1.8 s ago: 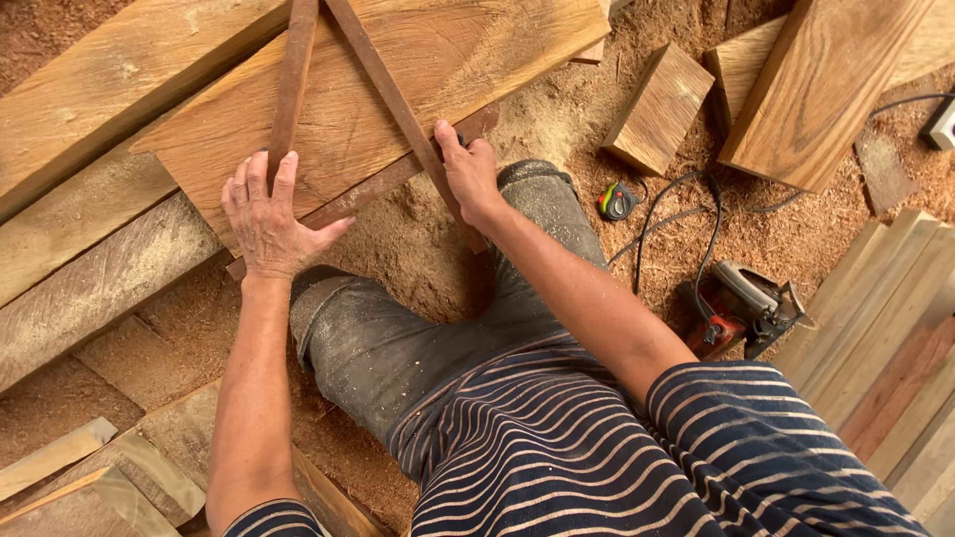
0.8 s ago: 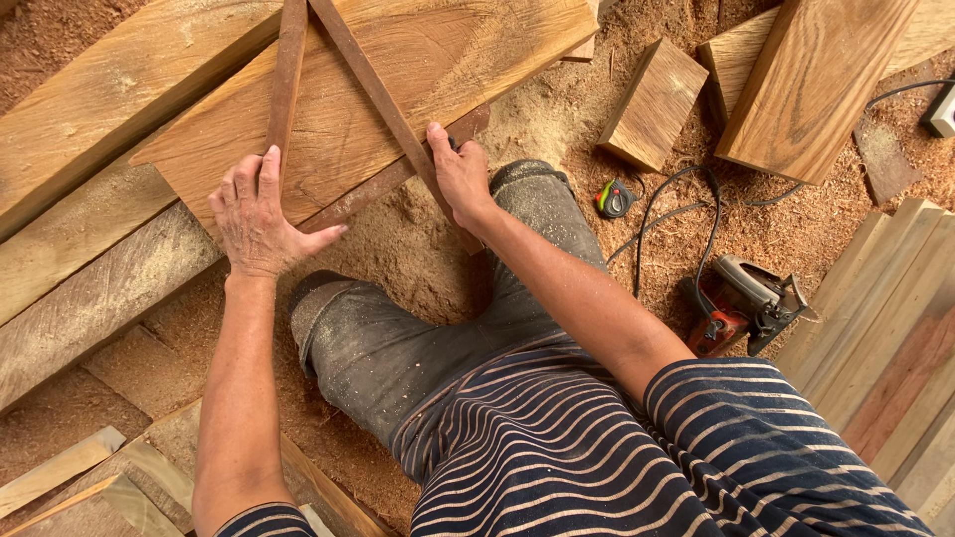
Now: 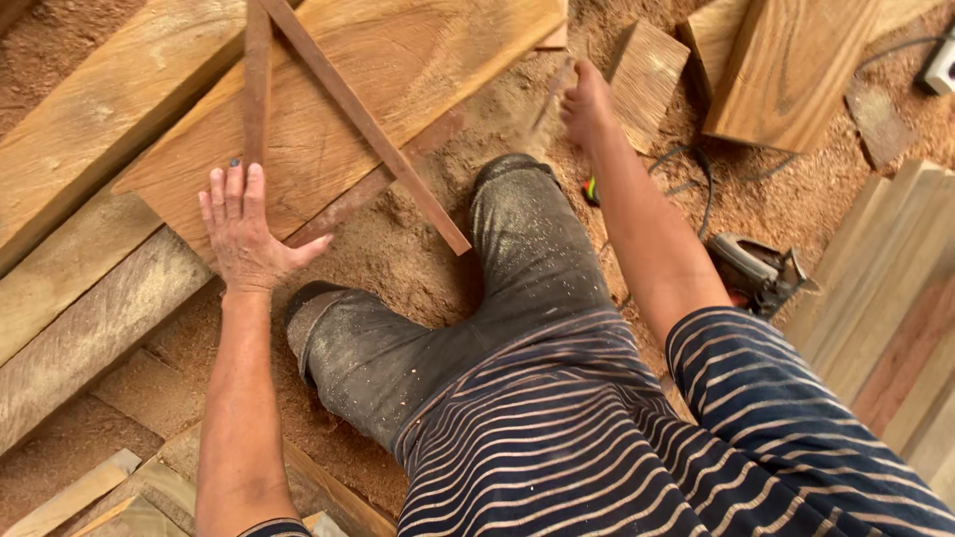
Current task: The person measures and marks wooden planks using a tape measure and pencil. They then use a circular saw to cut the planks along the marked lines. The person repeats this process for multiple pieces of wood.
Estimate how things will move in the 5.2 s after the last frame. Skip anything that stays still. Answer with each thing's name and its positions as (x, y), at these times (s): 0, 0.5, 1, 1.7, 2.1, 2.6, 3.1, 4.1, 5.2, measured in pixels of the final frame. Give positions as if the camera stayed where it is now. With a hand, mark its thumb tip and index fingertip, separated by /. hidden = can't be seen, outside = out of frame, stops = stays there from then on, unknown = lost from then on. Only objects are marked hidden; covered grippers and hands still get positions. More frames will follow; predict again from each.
wooden triangular square guide: (340, 107) (339, 97) (355, 98) (367, 109) (376, 84) (411, 142) (411, 142) (369, 133) (386, 140)
red and grey circular saw: (758, 276) (775, 274) (776, 280) (786, 298) (861, 407) outside (729, 293) (517, 195) (454, 206)
dark pencil: (546, 104) (589, 95) stops
left hand: (329, 241)/(255, 167) (336, 238)/(266, 169) (327, 225)/(267, 162) (343, 228)/(279, 159) (347, 205)/(285, 131) (692, 305)/(739, 261) (657, 434)/(635, 424) (368, 262)/(301, 185) (328, 189)/(306, 175)
right hand: (577, 71)/(566, 80) (685, 264)/(704, 251) (700, 258)/(713, 262) (698, 283)/(706, 259) (886, 368)/(932, 351) outside (757, 204)/(800, 130) (544, 231)/(555, 193) (511, 243)/(514, 208)

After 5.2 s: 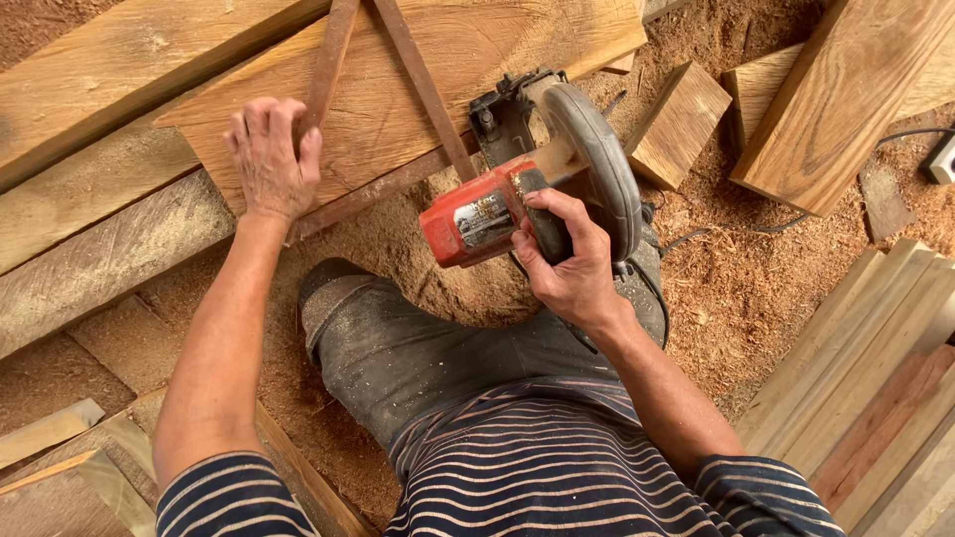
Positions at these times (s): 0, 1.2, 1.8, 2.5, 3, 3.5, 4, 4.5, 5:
wooden triangular square guide: (403, 97) (399, 91) (401, 87) (397, 78) (392, 72) (389, 68) (387, 66) (383, 59) (381, 51)
red and grey circular saw: (540, 182) (529, 181) (520, 160) (507, 134) (499, 118) (488, 98) (477, 76) (465, 59) (460, 47)
left hand: (320, 135)/(298, 114) (332, 108)/(300, 55) (333, 110)/(302, 60) (333, 111)/(303, 63) (333, 110)/(303, 60) (334, 108)/(304, 59) (336, 107)/(304, 56) stops
right hand: (515, 236)/(529, 200) (506, 252)/(519, 211) (497, 228)/(510, 190) (482, 202)/(494, 160) (471, 184)/(485, 140) (459, 162)/(473, 114) (446, 139)/(459, 93) (434, 114)/(445, 68) (423, 97)/(433, 49)

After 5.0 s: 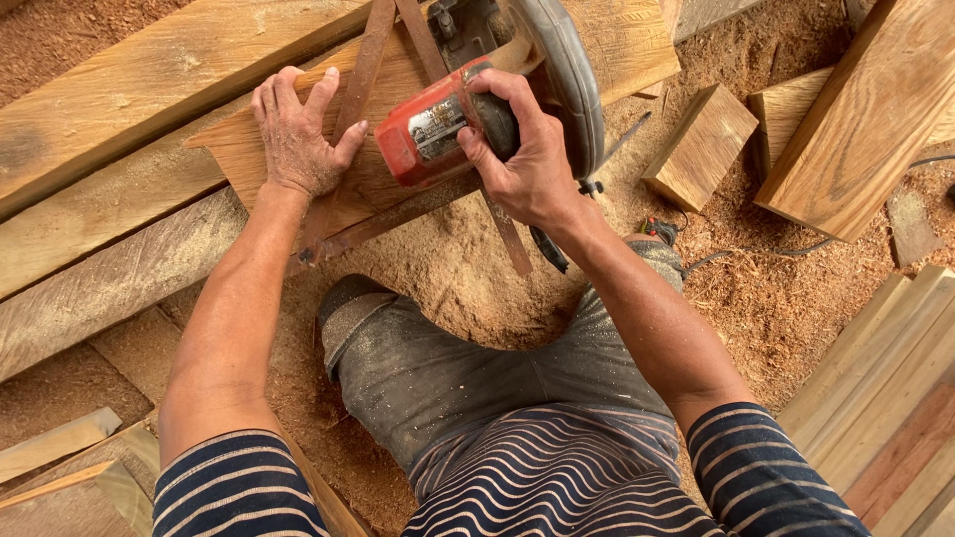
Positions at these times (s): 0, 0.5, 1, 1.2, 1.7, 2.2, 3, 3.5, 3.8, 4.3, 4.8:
wooden triangular square guide: (415, 84) (392, 79) (375, 67) (376, 61) (423, 139) (433, 137) (436, 127) (435, 128) (437, 125) (440, 113) (425, 123)
red and grey circular saw: (497, 87) (479, 61) (483, 43) (519, 32) (592, 21) (578, 0) outside (537, 25) outside outside hidden
left hand: (365, 123)/(332, 76) (363, 124)/(330, 75) (363, 121)/(328, 72) (364, 121)/(330, 71) (368, 120)/(333, 69) (366, 116)/(333, 68) (356, 111)/(330, 61) (350, 122)/(327, 71) (349, 121)/(326, 62) (354, 112)/(329, 56) (347, 102)/(323, 47)
right hand: (458, 133)/(471, 88) (446, 113)/(461, 64) (435, 94)/(450, 44) (433, 86)/(446, 36) (426, 62)/(439, 3) (415, 28)/outside outside outside outside outside (730, 74)/(831, 9)

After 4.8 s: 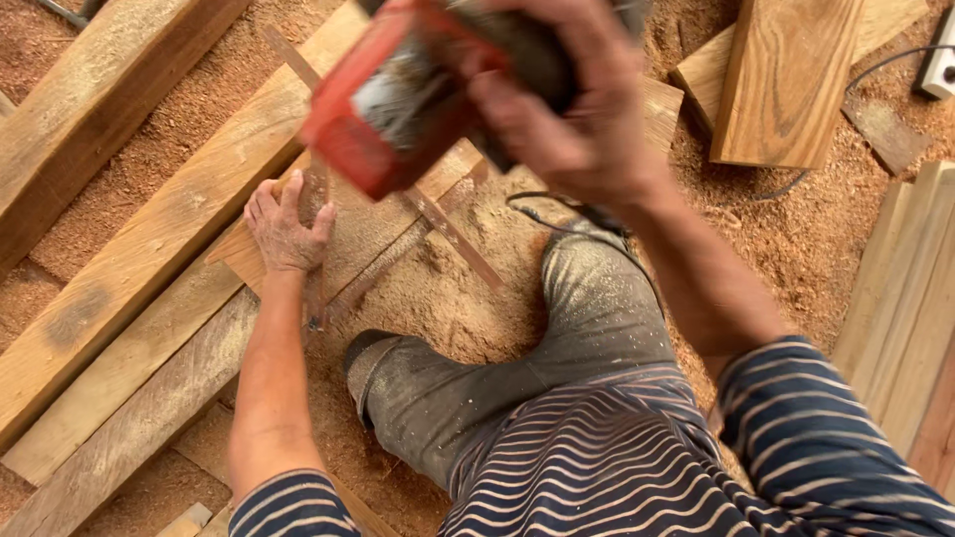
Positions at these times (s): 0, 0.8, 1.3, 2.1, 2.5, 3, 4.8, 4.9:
wooden triangular square guide: (395, 201) (330, 160) stops
red and grey circular saw: (470, 75) (953, 237) (881, 247) (753, 255) (762, 260) stops
square plank offcut: (654, 116) (654, 116) (654, 116) (592, 9) (556, 21) (733, 195) hidden hidden
left hand: (329, 209)/(300, 177) (571, 240)/(585, 203) (733, 339)/(725, 327) (489, 115)/(514, 61) (490, 78)/(485, 56) (570, 248)/(598, 226) (402, 282)/(363, 257) (383, 278)/(335, 249)
right hand: (505, 79)/(508, 22) outside (822, 208)/(824, 199) (675, 263)/(684, 256) (656, 224)/(651, 223) (639, 169)/(608, 172) (425, 1)/outside (426, 46)/(438, 33)

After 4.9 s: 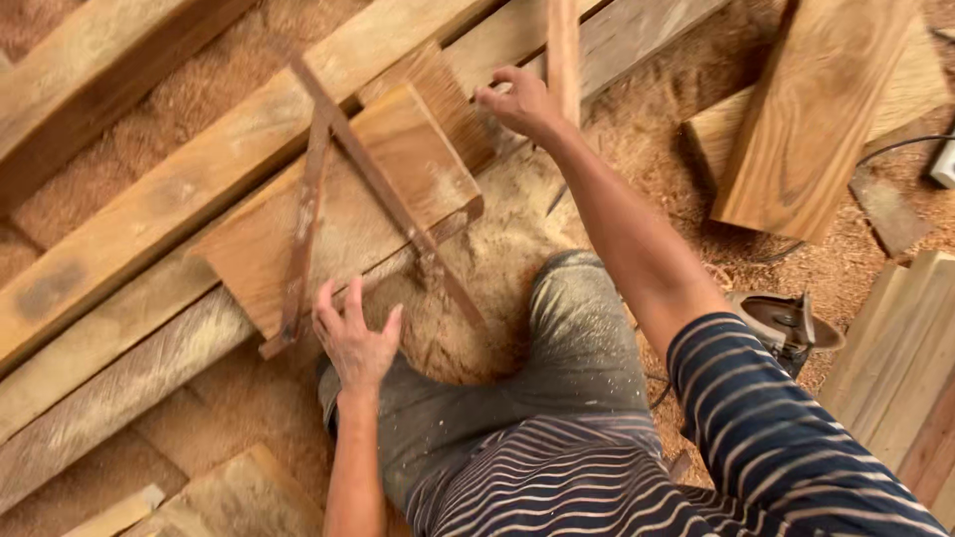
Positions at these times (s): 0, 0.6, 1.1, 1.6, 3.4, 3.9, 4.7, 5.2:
wooden triangular square guide: (366, 186) (363, 204) (374, 202) (375, 199) (167, 370) (136, 370) stops
wide plank with angled end: (343, 212) (343, 212) (343, 212) (343, 212) (335, 262) (481, 277) (797, 178) (797, 198)
thin brown scrap board: (443, 98) (442, 125) (607, 104) (636, 37) hidden hidden hidden hidden
left hand: (398, 320)/(357, 287) (385, 308)/(348, 266) (357, 304)/(355, 263) (383, 307)/(359, 261) (219, 389)/(151, 404) unknown
right hand: (475, 103)/(487, 89) (430, 100)/(459, 125) (620, 51)/(635, 42) (604, 98)/(620, 107) (447, 242)/(448, 245) (559, 308)/(553, 288) (754, 249)/(737, 266) (767, 260)/(718, 253)

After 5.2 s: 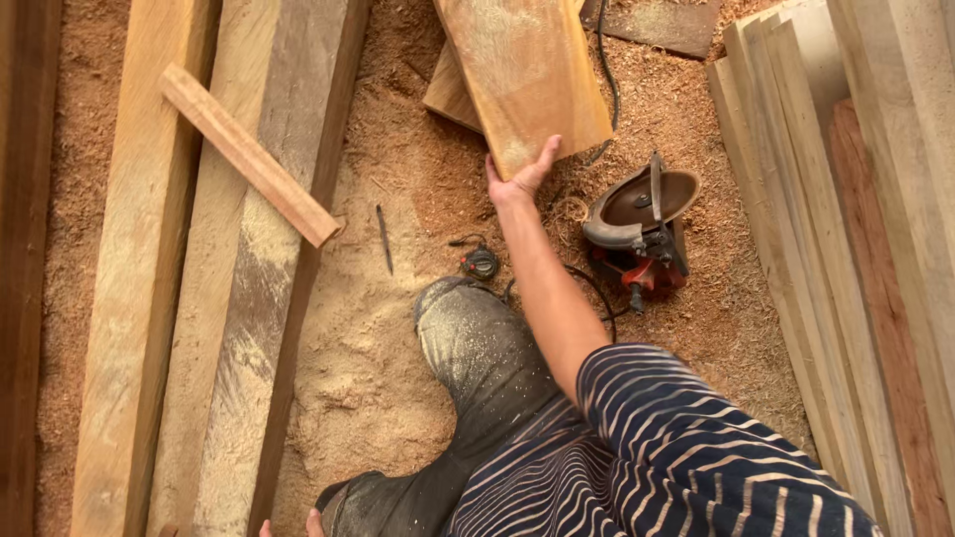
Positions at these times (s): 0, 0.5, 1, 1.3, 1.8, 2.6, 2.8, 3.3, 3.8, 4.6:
wide plank with angled end: (522, 67) (492, 20) (492, 20) (492, 20) hidden hidden hidden hidden hidden hidden
narrow wooden stick: (249, 155) (249, 155) (195, 174) (100, 291) (221, 362) (221, 362) (221, 362) hidden hidden hidden
left hand: (294, 466)/(261, 487) (271, 424)/(226, 422) (334, 384)/(305, 368) (296, 476)/(271, 475) outside outside outside outside outside outside
right hand: (558, 131)/(536, 142) (474, 85)/(464, 115) (268, 217)/(280, 220) (238, 280)/(253, 281) (198, 255)/(221, 241) (299, 291)/(291, 285) (295, 288)/(290, 283) (297, 283)/(294, 280) (295, 293)/(291, 289) outside

